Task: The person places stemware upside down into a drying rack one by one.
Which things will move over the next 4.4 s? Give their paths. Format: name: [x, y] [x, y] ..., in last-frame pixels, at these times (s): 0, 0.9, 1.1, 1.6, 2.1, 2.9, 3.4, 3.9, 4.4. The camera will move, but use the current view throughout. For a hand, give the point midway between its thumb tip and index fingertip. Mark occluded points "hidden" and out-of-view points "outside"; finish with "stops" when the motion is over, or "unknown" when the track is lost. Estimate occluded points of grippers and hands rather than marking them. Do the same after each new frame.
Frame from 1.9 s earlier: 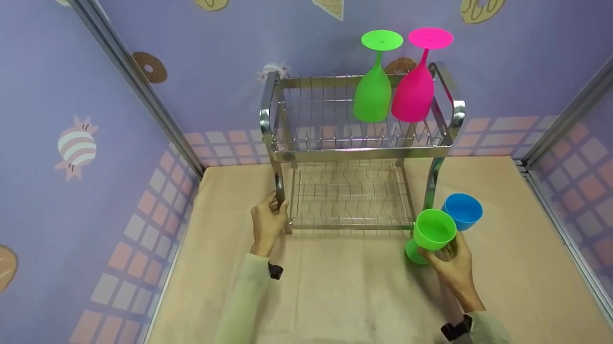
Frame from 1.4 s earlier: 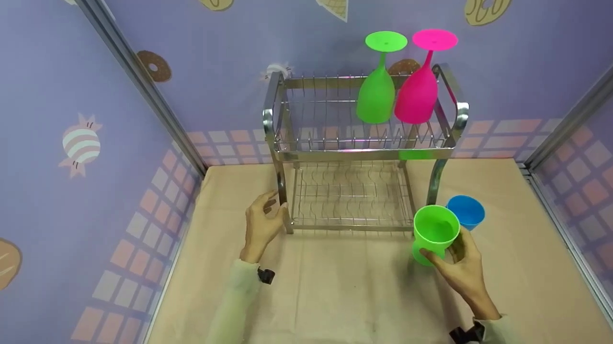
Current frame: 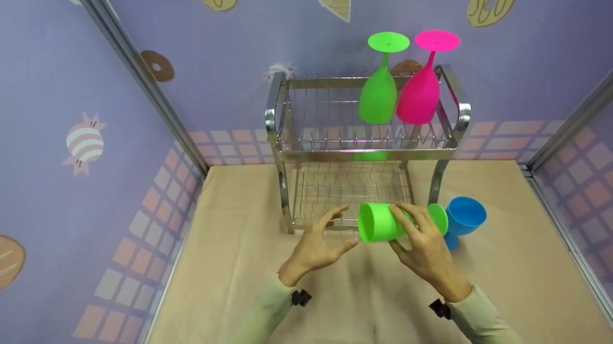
green plastic goblet: [391, 222] [382, 224] [381, 223] [375, 223] [373, 220] [389, 229] [390, 226] [398, 216] [393, 187]
left hand: [349, 219] [357, 218] [357, 218] [349, 219] [343, 220] [358, 228] [359, 226] [330, 219] [294, 210]
right hand: [386, 221] [377, 222] [377, 222] [380, 231] [379, 234] [388, 223] [391, 220] [396, 209] [392, 180]

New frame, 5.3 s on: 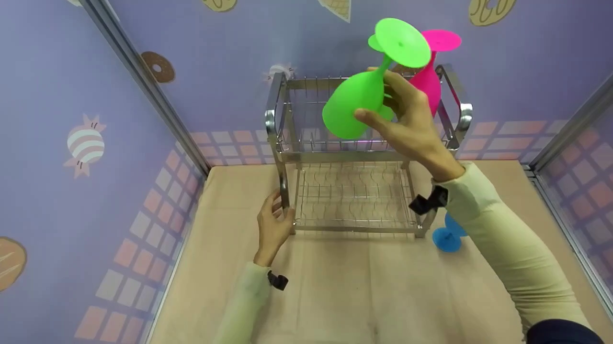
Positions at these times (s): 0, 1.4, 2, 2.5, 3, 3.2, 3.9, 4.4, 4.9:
green plastic goblet: [362, 97] [331, 90] [331, 92] [336, 91] stops
right hand: [357, 88] [329, 81] [332, 81] [336, 81] [356, 103] [375, 122] [452, 171] [489, 191] [493, 210]

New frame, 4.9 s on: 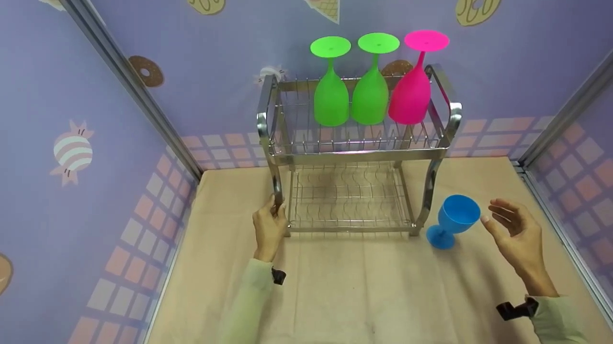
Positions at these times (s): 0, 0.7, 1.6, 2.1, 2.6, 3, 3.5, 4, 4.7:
blue plastic goblet: [455, 218] [455, 218] [454, 217] [459, 215] [463, 217] [456, 217] [439, 216] [429, 214] [411, 214]
left hand: [278, 196] [280, 196] [279, 196] [280, 197] [278, 200] [276, 200] [294, 202] [310, 204] [331, 208]
right hand: [485, 206] [462, 225] [453, 217] [456, 217] [461, 218] [453, 218] [433, 214] [423, 215] [406, 214]

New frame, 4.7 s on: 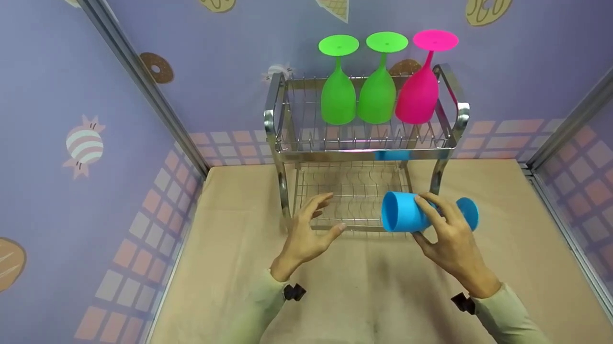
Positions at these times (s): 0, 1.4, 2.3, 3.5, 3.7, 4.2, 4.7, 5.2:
blue plastic goblet: [416, 213] [383, 215] [376, 209] [381, 207] [381, 204] [384, 187] [360, 151] [327, 116]
left hand: [336, 206] [361, 210] [347, 206] [350, 204] [349, 203] [314, 200] [283, 195] [287, 193]
right hand: [411, 214] [378, 215] [384, 220] [384, 200] [384, 199] [383, 182] [358, 144] [324, 110]

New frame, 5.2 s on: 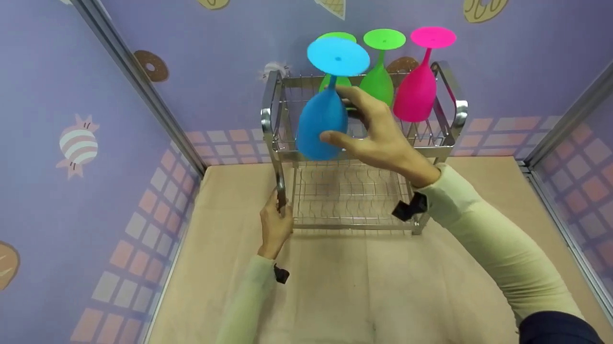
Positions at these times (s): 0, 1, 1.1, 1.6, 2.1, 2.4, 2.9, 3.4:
blue plastic goblet: [325, 115] [295, 82] [294, 82] [291, 83] [289, 87] [289, 88] [290, 89] [294, 90]
right hand: [321, 109] [290, 74] [289, 73] [289, 73] [288, 78] [288, 80] [290, 78] [298, 83]

